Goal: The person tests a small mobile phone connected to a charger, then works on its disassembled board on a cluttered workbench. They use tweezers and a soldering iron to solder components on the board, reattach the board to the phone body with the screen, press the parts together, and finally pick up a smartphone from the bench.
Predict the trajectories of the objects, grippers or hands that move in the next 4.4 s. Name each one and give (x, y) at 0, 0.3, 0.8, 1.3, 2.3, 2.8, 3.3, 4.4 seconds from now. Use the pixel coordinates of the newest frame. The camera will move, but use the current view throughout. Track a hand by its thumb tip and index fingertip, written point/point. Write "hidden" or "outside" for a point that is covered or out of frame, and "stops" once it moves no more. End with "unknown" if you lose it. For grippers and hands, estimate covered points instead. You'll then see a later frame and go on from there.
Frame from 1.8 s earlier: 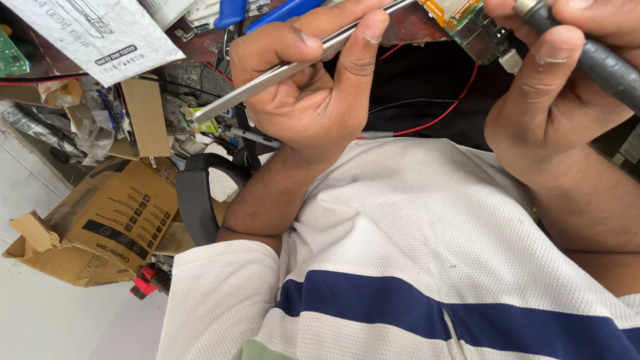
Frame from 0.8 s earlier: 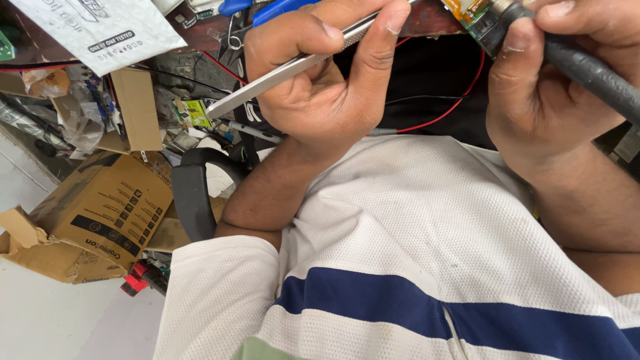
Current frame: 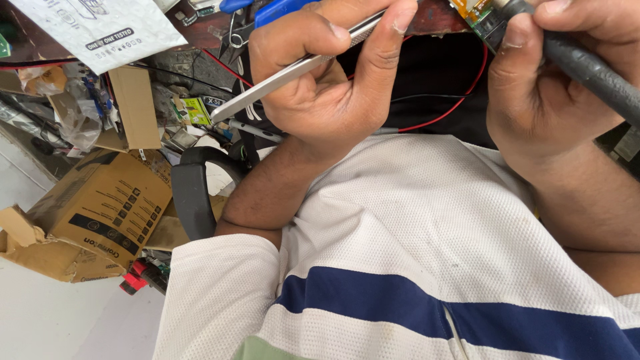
metal tweezers: (316, 57) (317, 58) (316, 58) (332, 71) (494, 124) (504, 111) (479, 84) (557, 48)
black soldering iron: (577, 60) (583, 60) (583, 60) (590, 72) outside hidden hidden (611, 136)
small green phone circuit board: (477, 13) (477, 13) (477, 13) (477, 13) (492, 4) outside outside outside
white charging cable: (558, 53) (558, 53) (558, 53) (558, 53) (558, 53) (558, 53) (558, 53) (603, 106)
left hand: (397, 19)/(335, 23) (396, 18)/(336, 28) (392, 20)/(336, 28) (401, 38)/(336, 49) (492, 100)/(531, 83) (514, 79)/(545, 47) (491, 44)/(526, 9) (594, 60)/(498, 76)
right hand: (516, 23)/(544, 9) (517, 28)/(547, 12) (526, 26)/(554, 13) (535, 41)/(568, 27) outside unknown

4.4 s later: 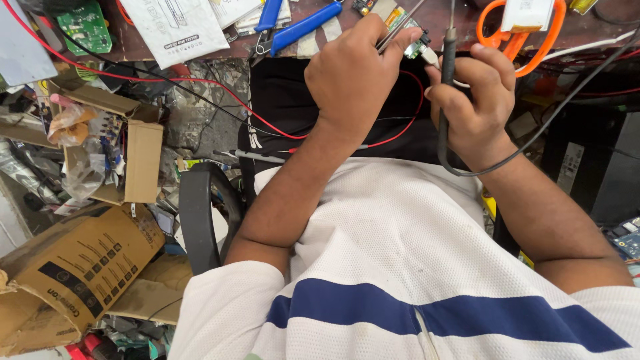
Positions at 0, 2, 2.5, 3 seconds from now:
black soldering iron: (447, 80) (443, 64) (443, 65) (456, 62)
small green phone circuit board: (396, 20) (395, 30) (408, 34) hidden
white charging cable: (432, 57) (560, 62) (560, 62) hidden
right hand: (429, 73)/(434, 88) (406, 60)/(433, 78) (414, 60)/(428, 78) (426, 36)/(441, 63)

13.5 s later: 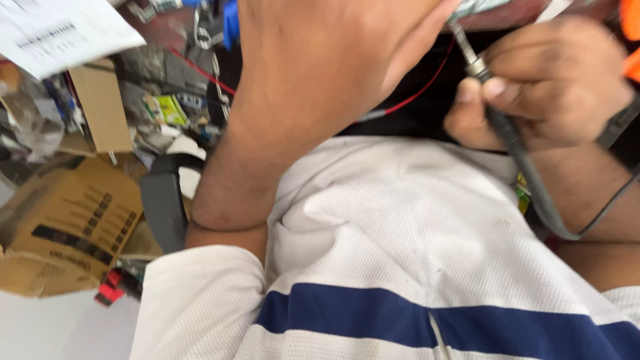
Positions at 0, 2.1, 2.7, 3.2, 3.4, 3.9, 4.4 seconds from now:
black soldering iron: (505, 125) hidden (600, 176) (494, 131) (491, 123) (475, 125) (489, 110)
small green phone circuit board: hidden (475, 33) (465, 26) outside outside outside outside

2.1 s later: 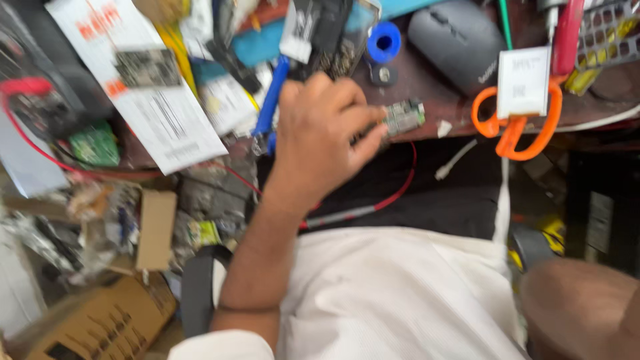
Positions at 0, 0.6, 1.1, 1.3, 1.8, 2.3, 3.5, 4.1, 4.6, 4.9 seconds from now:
black soldering iron: hidden (502, 186) (434, 176) (431, 172) (421, 175) (428, 164) (422, 166) stops
small green phone circuit board: (398, 118) (388, 113) (384, 99) (383, 91) (378, 83) stops
left hand: (384, 130)/(381, 119) (376, 123)/(374, 112) (374, 109)/(369, 99) (370, 102)/(368, 90) (365, 95)/(366, 80) (366, 94)/(365, 80) (361, 95)/(361, 82) stops

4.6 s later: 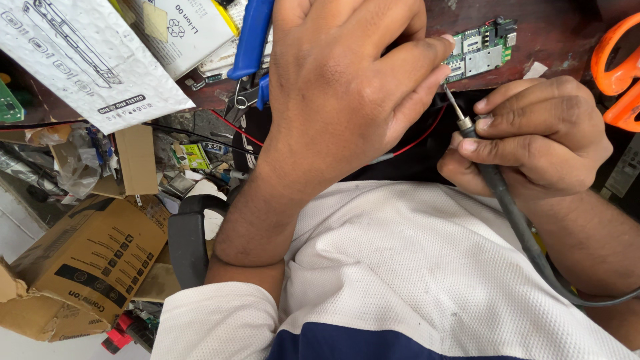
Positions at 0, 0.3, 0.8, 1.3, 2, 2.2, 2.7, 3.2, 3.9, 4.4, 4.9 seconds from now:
black soldering iron: (491, 174) (491, 174) (502, 180) (545, 219) (584, 242) (586, 242) (593, 231) (555, 199) (530, 163) (528, 146) (535, 122)
small green phone circuit board: (466, 54) (466, 54) (465, 55) (477, 95) (492, 123) (492, 125) (498, 124) (458, 107) (417, 81) (416, 65) (413, 66)
left hand: (428, 74)/(435, 57) (429, 74)/(434, 57) (427, 74)/(433, 57) (449, 100)/(450, 91) (453, 118)/(462, 103) (454, 123)/(472, 108) (459, 131)/(485, 107) (430, 125)/(436, 82) (408, 121)/(411, 101) (403, 112)/(400, 86) (401, 110)/(393, 85)
right hand: (435, 143)/(467, 145) (432, 142)/(465, 145) (452, 140)/(478, 149) (501, 173)/(536, 183) (530, 188)/(573, 204) (531, 185)/(575, 201) (534, 184)/(585, 187) (495, 160)/(541, 149) (476, 132)/(500, 124) (473, 123)/(498, 101) (480, 101)/(498, 96)

